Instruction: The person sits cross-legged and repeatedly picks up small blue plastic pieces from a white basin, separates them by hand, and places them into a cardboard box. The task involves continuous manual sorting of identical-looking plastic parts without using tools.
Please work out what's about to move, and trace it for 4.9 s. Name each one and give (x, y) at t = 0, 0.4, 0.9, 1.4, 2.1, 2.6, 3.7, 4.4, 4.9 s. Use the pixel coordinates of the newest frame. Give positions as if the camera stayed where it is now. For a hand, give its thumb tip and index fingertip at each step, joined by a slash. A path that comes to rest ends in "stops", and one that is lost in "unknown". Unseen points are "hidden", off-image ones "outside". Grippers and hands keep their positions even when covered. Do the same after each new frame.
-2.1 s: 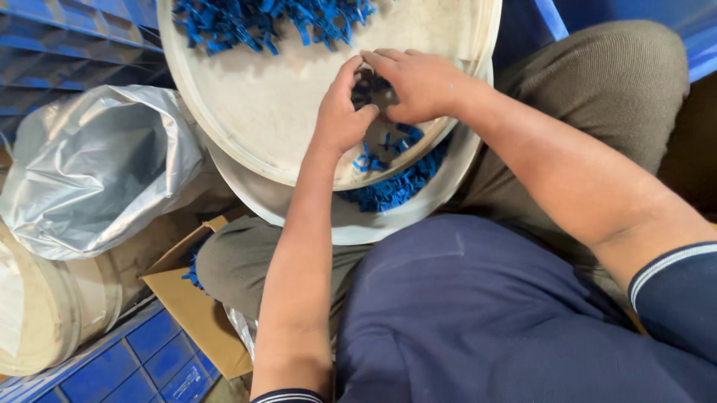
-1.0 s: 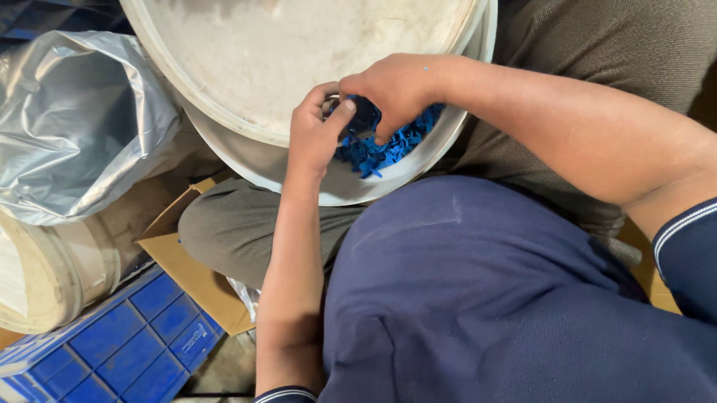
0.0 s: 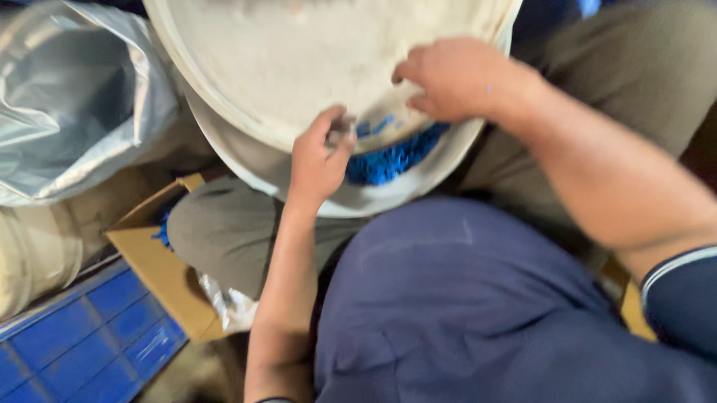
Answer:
handful of blue plastic pieces: hidden hidden hidden (307, 62) (309, 45) (290, 67) (292, 46) (284, 26) (227, 61)
left hand: (350, 137)/(342, 110) (321, 114)/(311, 84) (298, 59)/(237, 12) (297, 70)/(300, 56) (330, 40)/(328, 24) (291, 43)/(302, 34) (294, 21)/(299, 12) (297, 24)/(308, 38) (186, 18)/(207, 20)
right hand: (415, 106)/(401, 82) (414, 85)/(395, 41) (352, 110)/(324, 67) outside (333, 41)/(326, 23) (325, 22)/(318, 3) (346, 25)/(352, 11) (311, 32)/outside (335, 94)/(333, 65)

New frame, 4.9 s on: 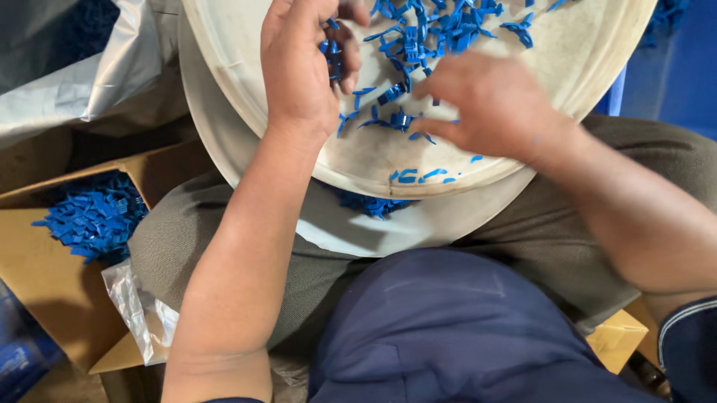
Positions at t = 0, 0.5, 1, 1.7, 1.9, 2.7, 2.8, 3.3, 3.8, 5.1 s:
handful of blue plastic pieces: (332, 56) (332, 41) (344, 52) (361, 43) (317, 56) hidden hidden hidden (332, 47) (339, 75)
left hand: outside/(330, 7) (375, 19)/(369, 37) (379, 29)/(382, 36) (400, 28)/(395, 43) outside (419, 95)/(397, 107) (411, 110)/(393, 113) (401, 69)/(391, 89) (365, 40)/(361, 34) (351, 30)/(361, 32)
right hand: (418, 126)/(423, 99) (469, 131)/(476, 112) (416, 115)/(414, 105) outside (464, 104)/(470, 83) (436, 131)/(446, 127) (446, 92)/(444, 104) (433, 112)/(448, 80) (427, 143)/(421, 129) (415, 167)/(410, 141)

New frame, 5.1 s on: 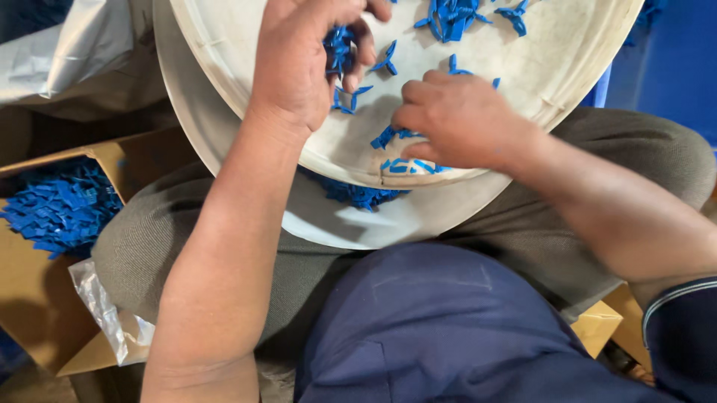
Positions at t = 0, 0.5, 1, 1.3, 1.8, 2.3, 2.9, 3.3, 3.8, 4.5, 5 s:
handful of blue plastic pieces: (338, 50) (357, 71) (375, 68) (364, 65) (375, 69) (314, 39) (328, 8) (358, 31) (393, 53) (342, 20) (346, 24)
left hand: outside/(364, 3) (388, 51)/(381, 48) (406, 51)/(408, 72) (387, 47)/(391, 60) (397, 62)/(385, 72) outside outside (403, 28)/(392, 38) (423, 55)/(409, 56) outside outside
right hand: (412, 153)/(407, 126) (422, 83)/(423, 67) (422, 60)/(407, 32) (416, 82)/(408, 42) (415, 79)/(413, 74) outside (444, 88)/(436, 70) (441, 78)/(437, 49) (425, 84)/(429, 60) (400, 101)/(397, 65) (477, 14)/(486, 13)

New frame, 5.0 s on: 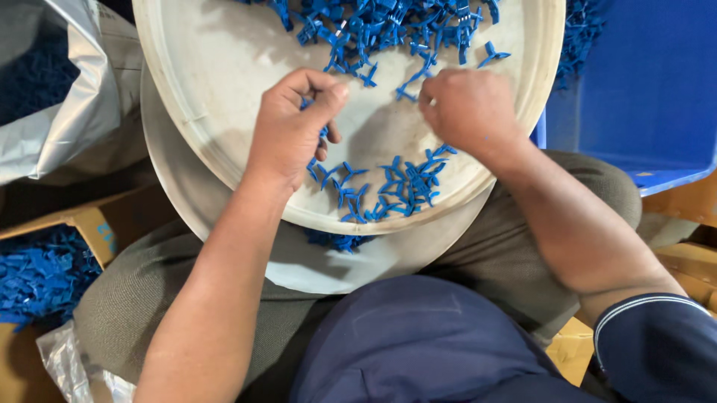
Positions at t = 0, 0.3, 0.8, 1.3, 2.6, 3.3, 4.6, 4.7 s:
handful of blue plastic pieces: (314, 116) (326, 112) (349, 131) (319, 116) (331, 123) (318, 118) (364, 122) (362, 123)
left hand: (350, 88)/(343, 92) (359, 109)/(353, 108) (377, 117)/(373, 136) (315, 65)/(320, 96) (372, 109)/(363, 117) (324, 84)/(330, 106) (368, 136)/(356, 135) (377, 135)/(365, 134)
right hand: (425, 99)/(432, 98) (418, 84)/(412, 69) (382, 125)/(377, 124) (378, 112)/(380, 77) (397, 119)/(403, 95) (408, 158)/(430, 144) (383, 126)/(374, 114) (382, 117)/(377, 115)

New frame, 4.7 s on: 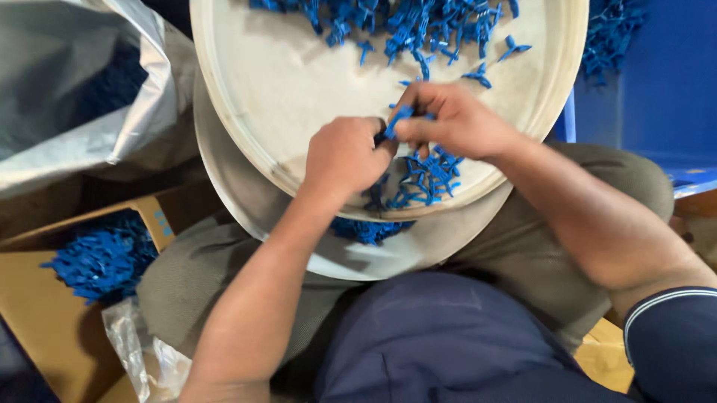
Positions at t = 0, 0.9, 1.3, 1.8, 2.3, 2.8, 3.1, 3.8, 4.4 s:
handful of blue plastic pieces: (383, 134) (343, 126) (344, 130) (346, 131) (350, 134) (360, 151) (357, 143) (351, 125) (335, 119)
left hand: (398, 145)/(386, 144) (365, 116)/(355, 111) (371, 118)/(360, 116) (372, 121)/(359, 119) (377, 125)/(369, 128) (367, 111)/(381, 125) (374, 118)/(377, 123) (370, 116)/(362, 120) (355, 111)/(350, 103)
right hand: (402, 128)/(397, 126) (419, 145)/(405, 122) (409, 157)/(410, 125) (418, 159)/(415, 133) (426, 138)/(422, 126) (414, 139)/(413, 116) (396, 110)/(400, 97) (395, 148)/(402, 142) (392, 161)/(391, 150)

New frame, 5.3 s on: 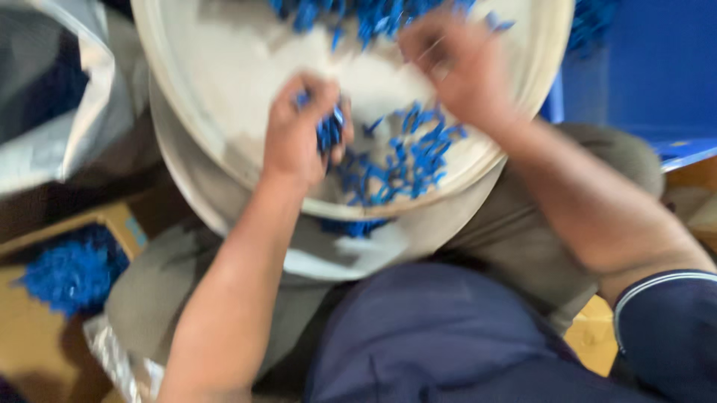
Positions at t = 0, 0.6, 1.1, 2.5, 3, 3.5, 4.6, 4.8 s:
handful of blue plastic pieces: (326, 123) (320, 119) (324, 117) (320, 117) (353, 96) outside hidden hidden
blue plastic piece: (459, 54) (459, 54) (459, 54) (370, 49) hidden hidden hidden hidden
left hand: (331, 91)/(329, 102) (315, 69)/(327, 75) (304, 72)/(325, 79) (329, 94)/(326, 80) (370, 86)/(373, 84) outside (362, 130)/(347, 104) (364, 96)/(364, 94)
right hand: (395, 69)/(392, 57) (386, 137)/(383, 126) (360, 99)/(349, 52) (381, 78)/(380, 66) (391, 110)/(386, 94) (408, 96)/(409, 82) (394, 112)/(403, 106) (386, 135)/(380, 121)

